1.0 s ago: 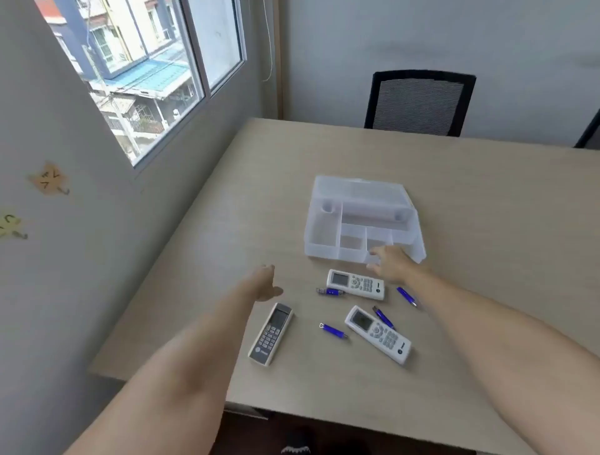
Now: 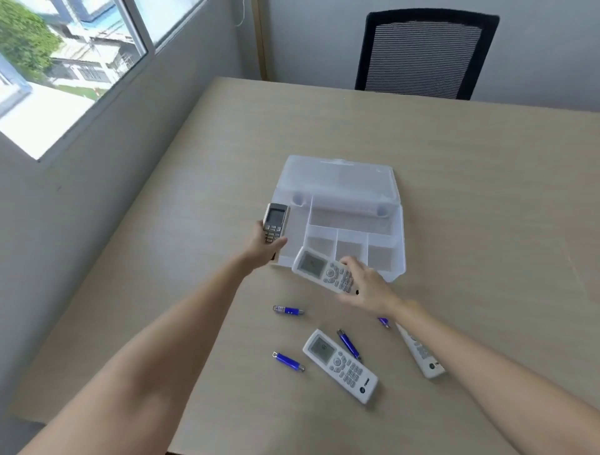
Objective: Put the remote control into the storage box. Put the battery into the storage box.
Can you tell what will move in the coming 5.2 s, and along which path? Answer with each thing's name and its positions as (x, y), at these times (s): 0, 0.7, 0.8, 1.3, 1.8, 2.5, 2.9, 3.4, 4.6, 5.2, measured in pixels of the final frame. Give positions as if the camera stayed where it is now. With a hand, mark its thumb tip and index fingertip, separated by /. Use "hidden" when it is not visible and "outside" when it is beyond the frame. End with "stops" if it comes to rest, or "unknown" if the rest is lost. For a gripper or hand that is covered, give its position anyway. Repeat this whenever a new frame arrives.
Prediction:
dark-faced remote control: (274, 230) (296, 238) stops
white remote control: (325, 271) (337, 221) (337, 223) (342, 225) (342, 225) (342, 225) hidden hidden hidden hidden
white remote control: (340, 366) (340, 366) (340, 366) (340, 366) (340, 365) (342, 216) (341, 225) hidden hidden hidden
white remote control: (419, 349) (419, 349) (419, 349) (419, 349) (416, 335) (421, 223) (385, 207) (340, 222) stops
blue battery: (288, 311) (288, 311) (288, 311) (288, 311) (288, 311) (288, 311) (288, 311) (288, 311) (297, 349) (296, 330)
blue battery: (289, 361) (289, 361) (289, 361) (289, 361) (289, 361) (289, 361) (289, 361) (289, 361) (292, 363) (297, 334)
blue battery: (383, 322) (383, 322) (383, 322) (383, 322) (383, 322) (383, 322) (383, 322) (383, 322) (373, 311) (345, 335)
left hand: (283, 240)/(270, 228) (291, 247)/(283, 240) (289, 248)/(283, 242) (329, 284)/(329, 266) (323, 371)/(340, 341) (337, 211)/(341, 206) (331, 218)/(341, 213) (270, 225)/(274, 203) (297, 360)/(295, 348) (295, 335)/(288, 339)
right hand: (335, 297)/(340, 272) (344, 229)/(337, 213) (343, 229)/(335, 215) (387, 236)/(394, 217) (415, 366)/(435, 348) (432, 236)/(424, 230) (403, 215)/(398, 204) (363, 215)/(347, 214) (376, 318)/(381, 310) (346, 342)/(351, 340)

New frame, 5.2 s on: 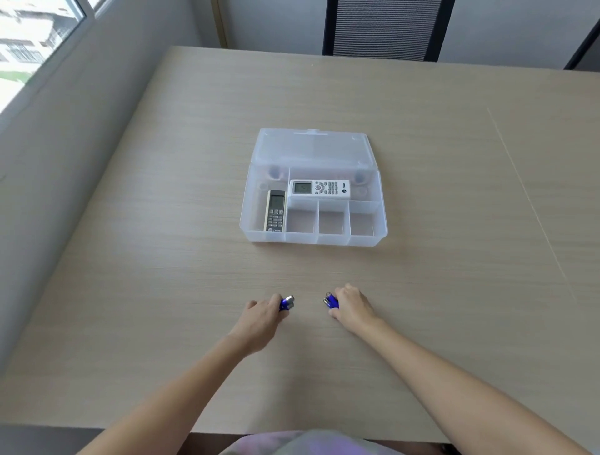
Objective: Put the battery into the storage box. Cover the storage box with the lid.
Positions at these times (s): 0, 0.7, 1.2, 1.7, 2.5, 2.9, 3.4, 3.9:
blue battery: (285, 302) (305, 227) (356, 211) (357, 228) (357, 228) (357, 228) hidden hidden
blue battery: (287, 306) (308, 234) (359, 216) (362, 225) (362, 225) (362, 225) hidden hidden
blue battery: (334, 300) (369, 225) (371, 226) (371, 226) (371, 226) (371, 226) hidden hidden
blue battery: (330, 302) (364, 227) (366, 229) (366, 229) (366, 229) (366, 229) hidden hidden
translucent storage box lid: (313, 149) (313, 149) (313, 149) (313, 149) (315, 134) (319, 151) (314, 198) (314, 199)
left hand: (284, 307)/(278, 311) (311, 229)/(316, 232) (356, 223)/(365, 220) (347, 214)/(352, 214) (263, 201)/(241, 188) (230, 187)/(241, 196) (283, 230)/(252, 209) (283, 230)/(238, 203)
right hand: (335, 307)/(340, 305) (362, 229)/(368, 226) (381, 221)/(380, 221) (381, 221)/(379, 222) (362, 168)/(367, 155) (431, 107)/(388, 139) (347, 231)/(389, 206) (341, 234)/(393, 206)

